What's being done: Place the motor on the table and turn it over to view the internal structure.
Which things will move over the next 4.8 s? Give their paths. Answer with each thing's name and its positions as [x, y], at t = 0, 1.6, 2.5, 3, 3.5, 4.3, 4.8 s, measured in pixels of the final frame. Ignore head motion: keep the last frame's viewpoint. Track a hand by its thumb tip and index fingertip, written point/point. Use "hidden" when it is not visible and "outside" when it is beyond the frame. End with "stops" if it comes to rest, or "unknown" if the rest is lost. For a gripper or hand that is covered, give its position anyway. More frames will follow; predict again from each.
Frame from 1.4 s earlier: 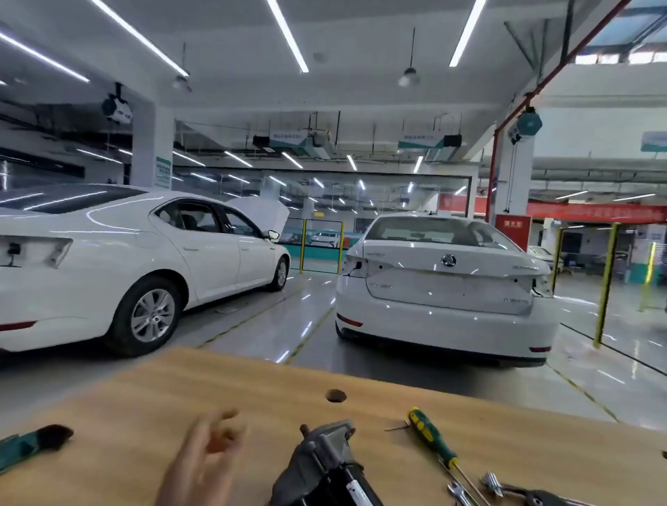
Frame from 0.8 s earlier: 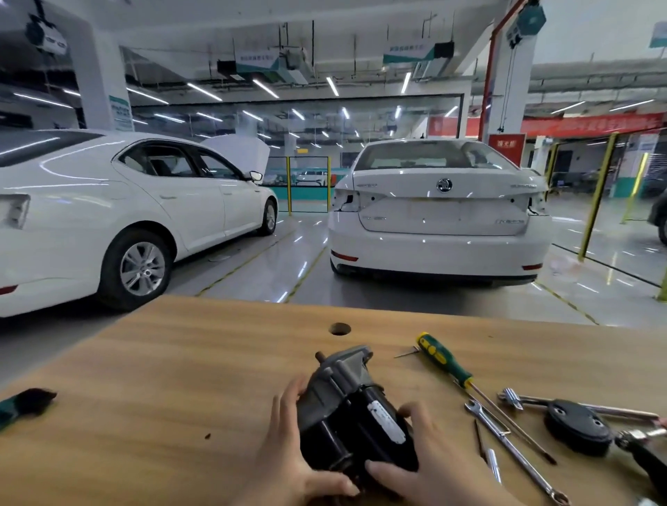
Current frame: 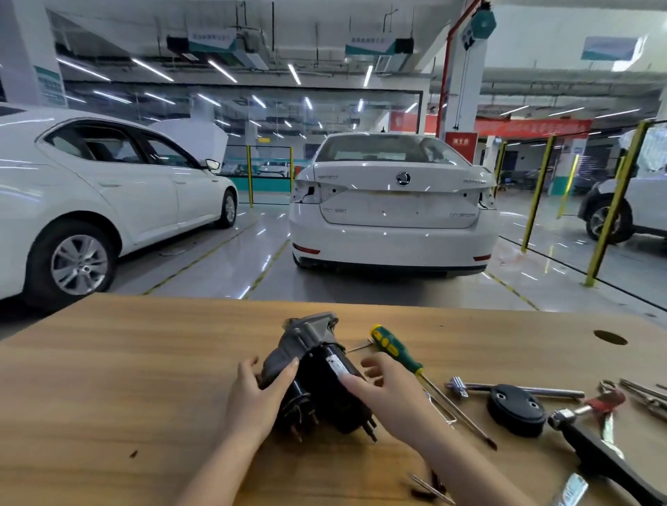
starter motor: [316, 376] [326, 370] [340, 377] [328, 375] [336, 384] [325, 380] [321, 397]
left hand: [294, 360]/[259, 352] [310, 430]/[302, 366] [322, 428]/[290, 371] [311, 422]/[288, 370] [312, 422]/[294, 379] [311, 427]/[294, 380] [302, 427]/[304, 380]
right hand: [337, 371]/[357, 358] [308, 436]/[348, 364] unknown

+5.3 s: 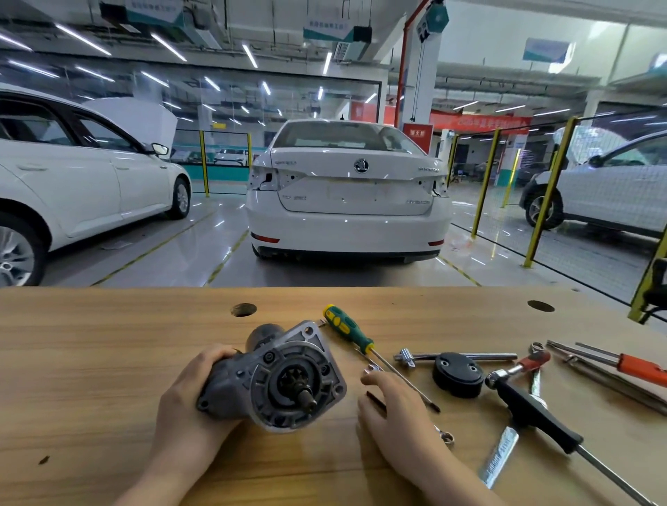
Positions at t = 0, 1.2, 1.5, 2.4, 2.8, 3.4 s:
thin silver hex key: hidden hidden [399, 350] [502, 459] stops
long silver hex key: [364, 470] [364, 470] [364, 470] [455, 470] [470, 448] [510, 427]
left hand: [253, 416]/[243, 359] [239, 434]/[250, 370] [238, 437]/[250, 369] [241, 437]/[250, 369] [237, 440]/[249, 371] [238, 435]/[250, 366]
right hand: [358, 384]/[354, 360] [393, 373]/[382, 373] [403, 310]/[404, 317] outside/[451, 461] [488, 454]/[484, 455] [495, 341]/[488, 363]

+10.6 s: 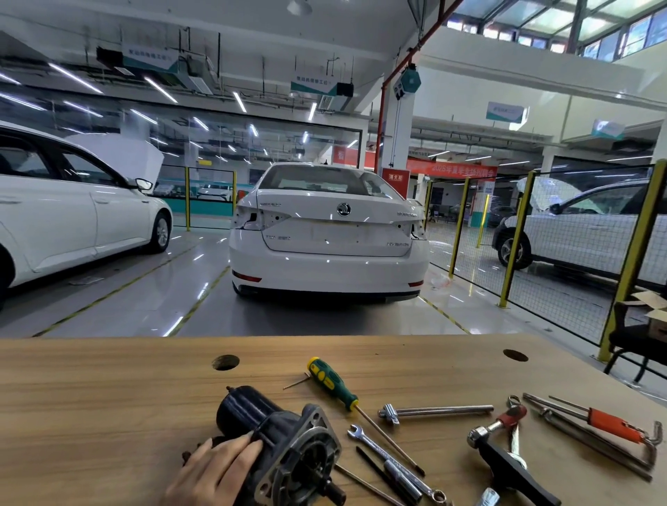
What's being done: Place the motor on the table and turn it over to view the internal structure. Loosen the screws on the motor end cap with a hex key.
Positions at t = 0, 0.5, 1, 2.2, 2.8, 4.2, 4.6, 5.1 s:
starter motor: hidden [278, 456] [281, 457] [245, 393] [244, 409] [240, 399] stops
thin silver hex key: hidden hidden hidden [305, 330] hidden [280, 347] [269, 343] [238, 341]

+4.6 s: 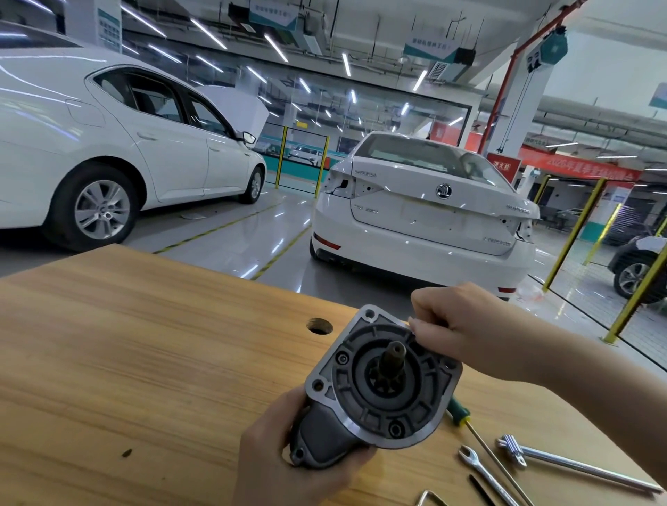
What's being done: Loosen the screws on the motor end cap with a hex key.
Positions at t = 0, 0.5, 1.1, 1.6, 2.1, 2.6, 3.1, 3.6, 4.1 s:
starter motor: [375, 388] [379, 390] [372, 382] [371, 385] [370, 384] [368, 382] [370, 382] [368, 380] [364, 378]
thin silver hex key: [412, 332] [377, 320] [471, 247] [477, 276] [429, 302] [405, 283] [407, 283] [419, 287] [404, 293]
left hand: [382, 471]/[351, 378] [397, 477]/[358, 379] [388, 471]/[348, 370] [379, 473]/[347, 378] [375, 469]/[348, 374] [373, 464]/[349, 370] [382, 474]/[350, 374] [370, 462]/[348, 375] [370, 461]/[346, 375]
right hand: [403, 319]/[440, 333] [369, 314]/[416, 327] [432, 218]/[452, 251] [505, 200]/[469, 248] [403, 276]/[412, 295] [389, 292]/[393, 298] [387, 302]/[397, 303] [395, 305]/[424, 297] [383, 300]/[372, 311]

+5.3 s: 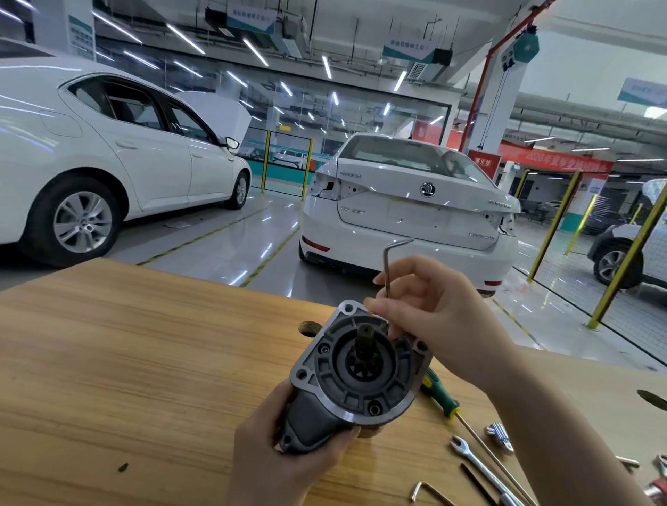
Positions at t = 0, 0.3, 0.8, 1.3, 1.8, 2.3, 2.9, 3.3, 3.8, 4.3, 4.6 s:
starter motor: [354, 376] [353, 375] [354, 376] [349, 378] [342, 370] stops
thin silver hex key: [387, 275] [389, 285] [386, 274] [386, 274] [408, 282] [390, 264] [373, 276] [375, 287] [375, 271] [380, 277] [391, 283]
left hand: [363, 452]/[338, 378] [362, 451]/[335, 369] [362, 456]/[341, 384] [364, 455]/[332, 372] [356, 441]/[328, 376] [358, 451]/[326, 381] [355, 444]/[329, 382] [354, 445]/[324, 376] [355, 446]/[326, 381] [355, 447]/[327, 384] [355, 441]/[329, 382]
right hand: [366, 307]/[371, 291] [376, 295]/[362, 294] [372, 292]/[368, 298] [363, 290]/[378, 300] [375, 296]/[376, 298] [373, 282]/[376, 292] [355, 294]/[363, 302] [348, 306]/[359, 302] [360, 297]/[363, 295] [365, 294]/[357, 287] [362, 302]/[377, 290]

